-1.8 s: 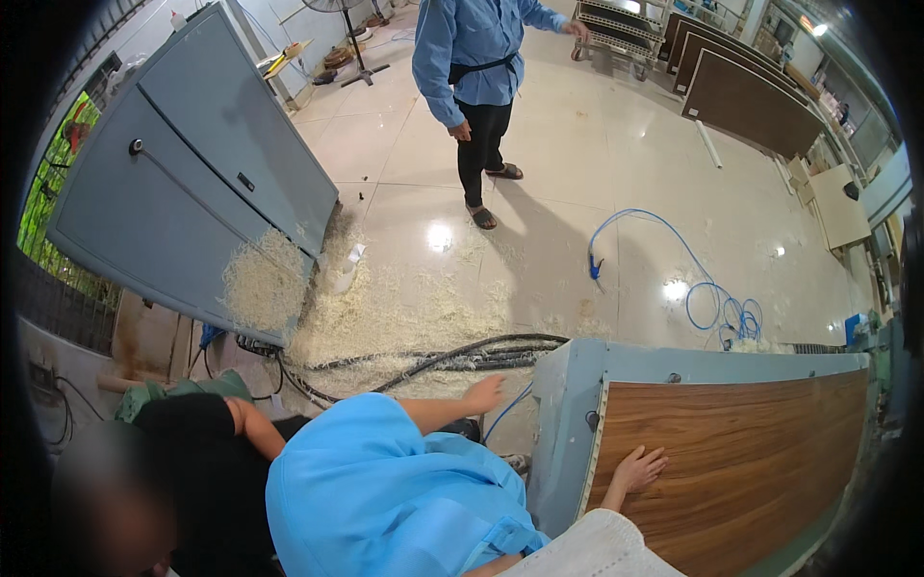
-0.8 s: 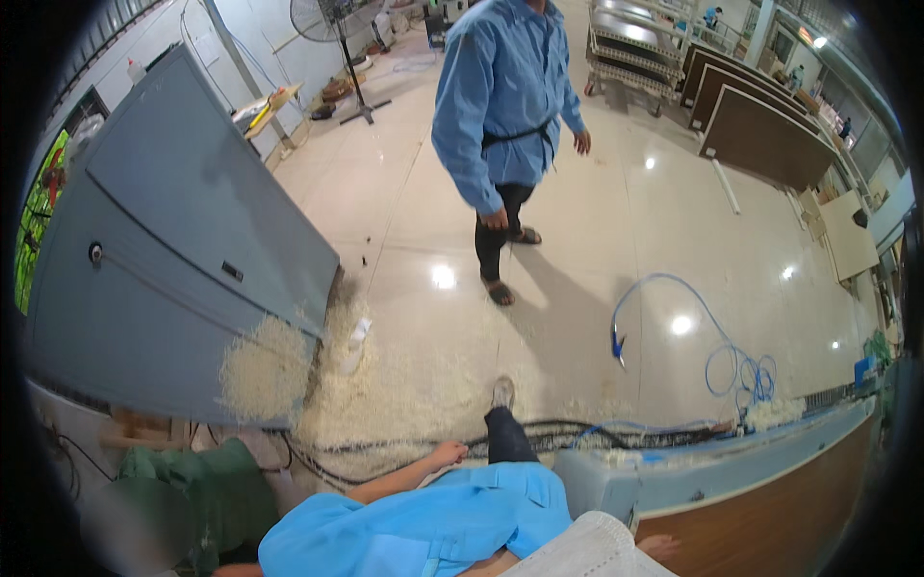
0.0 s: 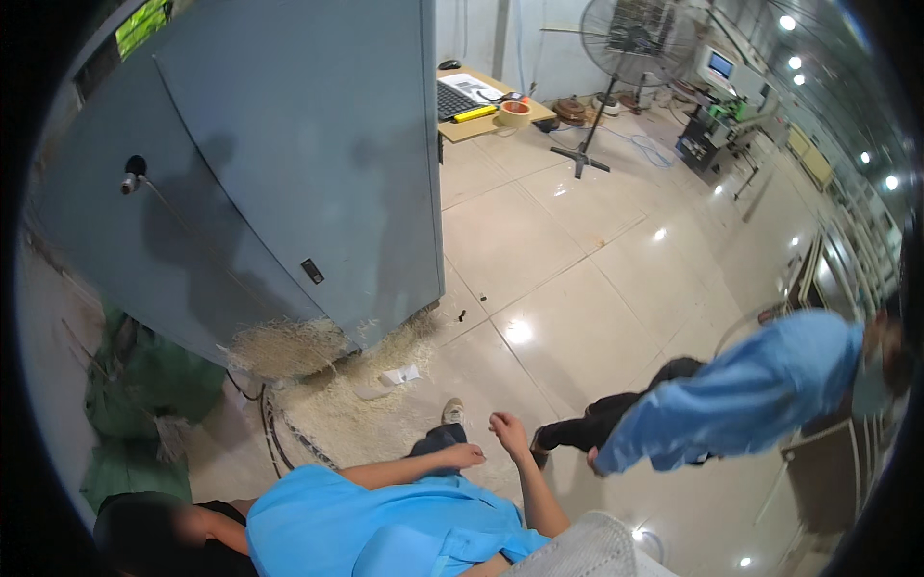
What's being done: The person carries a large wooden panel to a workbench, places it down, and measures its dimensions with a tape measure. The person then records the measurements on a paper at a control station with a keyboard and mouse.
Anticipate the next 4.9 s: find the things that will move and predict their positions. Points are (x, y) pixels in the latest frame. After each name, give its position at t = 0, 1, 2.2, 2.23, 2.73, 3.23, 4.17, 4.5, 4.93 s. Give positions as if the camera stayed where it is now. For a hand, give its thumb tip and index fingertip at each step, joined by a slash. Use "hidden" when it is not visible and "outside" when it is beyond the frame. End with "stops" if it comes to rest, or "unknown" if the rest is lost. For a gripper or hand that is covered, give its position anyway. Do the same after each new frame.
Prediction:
orange and black tape measure: (514, 98) (503, 107) (553, 118) (553, 134) (544, 223) (549, 235) (567, 229) (558, 245) (542, 291)
left hand: (483, 456)/(480, 456) (519, 248)/(513, 255) (516, 183)/(523, 187) (517, 178)/(525, 182) (535, 230)/(521, 240) (547, 243)/(545, 248) (516, 308)/(517, 302) (518, 356)/(516, 351) (564, 528)/(556, 526)
right hand: (493, 417)/(494, 416) (513, 117)/(489, 105) (569, 120)/(538, 118) (566, 136)/(538, 133) (556, 229)/(538, 228) (562, 239)/(541, 239) (570, 234)/(565, 243) (564, 249)/(558, 262) (546, 301)/(543, 314)

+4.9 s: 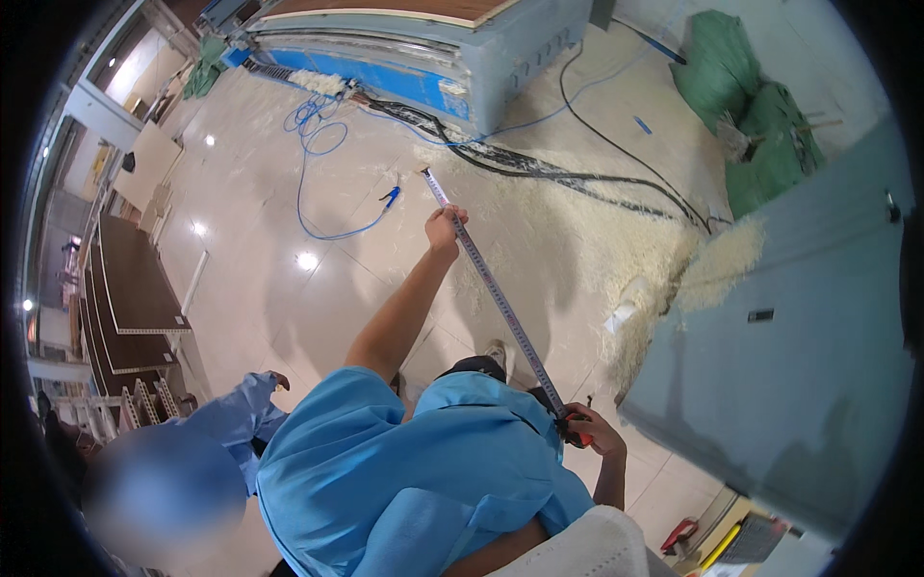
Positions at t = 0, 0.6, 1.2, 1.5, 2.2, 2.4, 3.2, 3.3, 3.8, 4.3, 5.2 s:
orange and black tape measure: (576, 430) (523, 185) (485, 34) (499, 24) (498, 34) (477, 50) (458, 62) (456, 62) stops
left hand: (453, 202)/(459, 204) (416, 236)/(416, 243) (354, 215)/(358, 220) (311, 128)/(316, 132) (350, 81)/(350, 88) (370, 49)/(371, 52) (427, 19)/(433, 11) stops
right hand: (568, 422)/(561, 411) (517, 167)/(517, 174) (485, 19)/(488, 28) (498, 8)/(502, 19) (495, 21)/(506, 34) (476, 40)/(487, 52) (450, 57)/(466, 64) (450, 57)/(466, 63) (446, 57)/(462, 59) (439, 60)/(454, 58) (446, 62)/(461, 59)

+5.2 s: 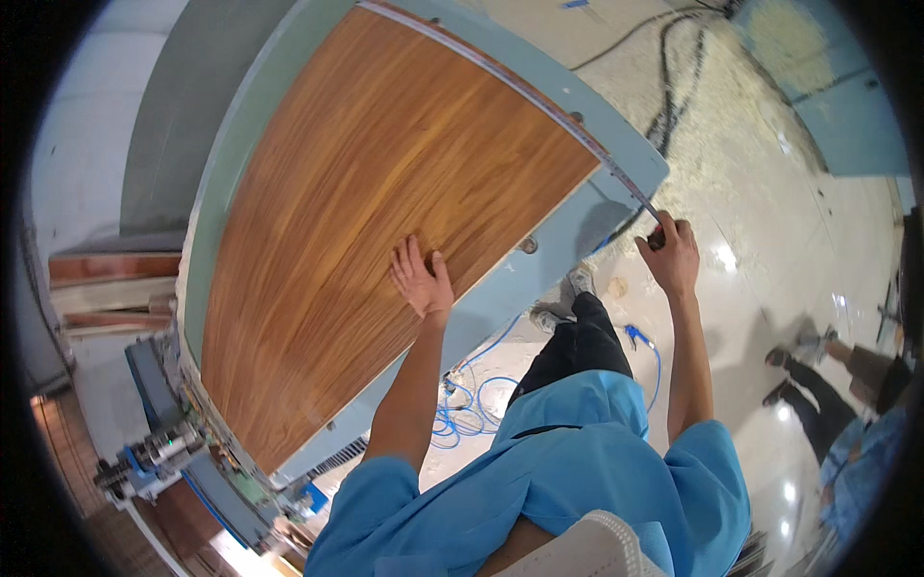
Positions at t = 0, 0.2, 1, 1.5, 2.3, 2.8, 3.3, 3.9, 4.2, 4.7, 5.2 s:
orange and black tape measure: (657, 237) (658, 237) (661, 234) (661, 236) (662, 236) (555, 303) (500, 358) (349, 398) (347, 393) (539, 144) (594, 110)
left hand: (438, 253)/(411, 237) (436, 255)/(410, 238) (434, 255)/(408, 238) (432, 256)/(406, 240) (436, 256)/(409, 240) (460, 269)/(457, 257) (347, 410)/(348, 405) (382, 413)/(385, 406) (465, 391)/(472, 385) (516, 388)/(524, 388) (506, 329)/(514, 326)
right hand: (644, 241)/(658, 215) (643, 241)/(659, 215) (645, 241)/(660, 213) (644, 241)/(660, 213) (646, 241)/(661, 218) (529, 294)/(529, 290) (487, 371)/(488, 357) (338, 413)/(349, 402) (338, 409)/(347, 394) (545, 168)/(523, 148) (598, 127)/(577, 108)

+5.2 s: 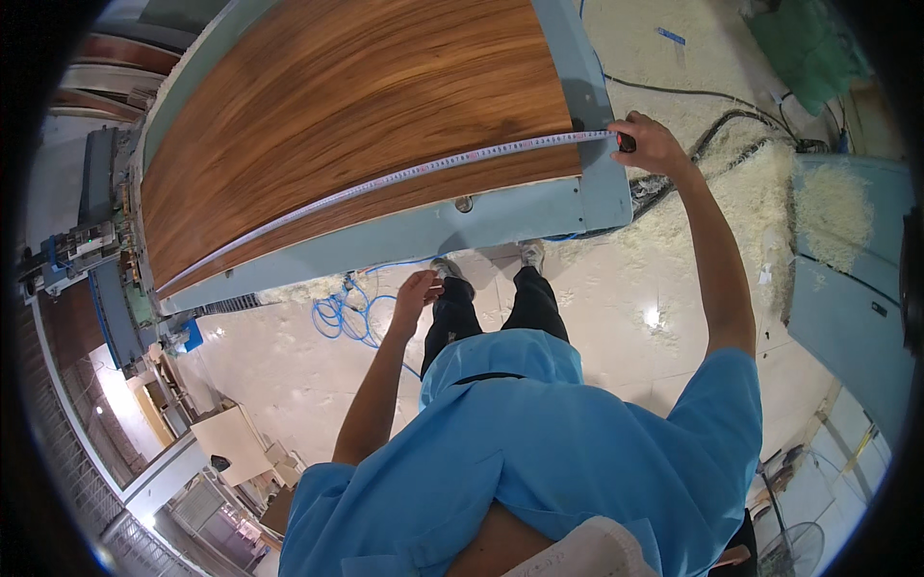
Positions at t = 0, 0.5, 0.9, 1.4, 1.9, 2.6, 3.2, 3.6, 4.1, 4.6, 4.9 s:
orange and black tape measure: (625, 140) (626, 140) (628, 131) (624, 129) (621, 123) (634, 109) (638, 135) (635, 147) (634, 151) (633, 149) (633, 216)
left hand: (428, 275)/(436, 275) (430, 316)/(434, 315) (433, 344)/(438, 341) (450, 378)/(455, 375) (462, 384)/(467, 378) (506, 361)/(510, 355) (518, 379)/(523, 379) (504, 379)/(508, 375) (507, 385)/(512, 382) (512, 380)/(517, 376) (472, 345)/(487, 330)
right hand: (618, 157)/(611, 129) (620, 155)/(613, 124) (621, 148)/(616, 114) (619, 147)/(612, 114) (617, 141)/(610, 108) (631, 124)/(623, 105) (637, 151)/(623, 122) (630, 162)/(619, 131) (627, 167)/(617, 133) (625, 166)/(616, 136) (617, 232)/(626, 218)

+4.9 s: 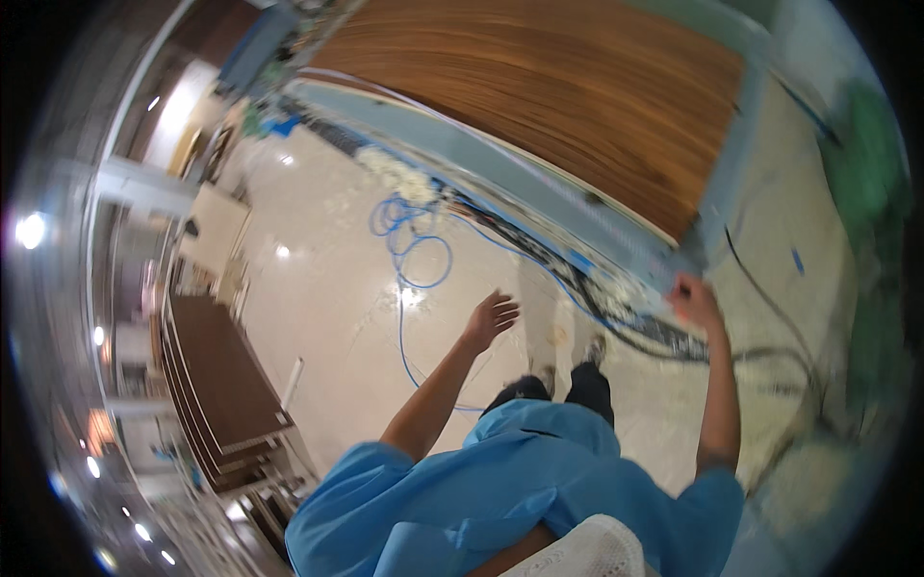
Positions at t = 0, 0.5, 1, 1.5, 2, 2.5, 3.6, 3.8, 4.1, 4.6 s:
orange and black tape measure: (683, 293) (578, 501) (545, 534) outside outside hidden hidden hidden hidden hidden
left hand: (494, 291)/(511, 297) (389, 229)/(392, 222) (528, 322)/(533, 326) outside outside unknown
right hand: (663, 300)/(675, 297) (569, 486)/(571, 473) (540, 534)/(542, 525) outside outside unknown

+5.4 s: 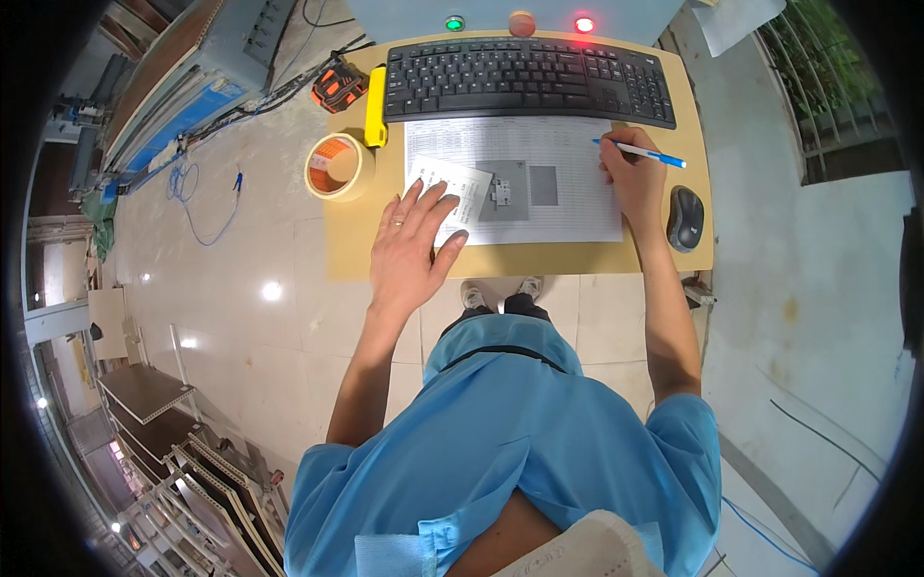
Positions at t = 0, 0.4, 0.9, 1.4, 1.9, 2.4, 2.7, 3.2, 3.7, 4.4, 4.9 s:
blue and white pen: (641, 151) (634, 150) (633, 151) (500, 153) (493, 130) stops
small white paper slip: (449, 199) (449, 193) (451, 193) (451, 194) (451, 208) (452, 222) (452, 218) stops
black computer mouse: (686, 218) (686, 218) (686, 218) (686, 218) (686, 218) (684, 206) (679, 207) (672, 201) stops
right hand: (600, 142)/(601, 141) (599, 144)/(601, 142) (599, 147)/(604, 145) (552, 152)/(550, 136) (630, 156)/(640, 136) (668, 194)/(705, 173) (667, 199)/(699, 176) (663, 196)/(686, 173) stops

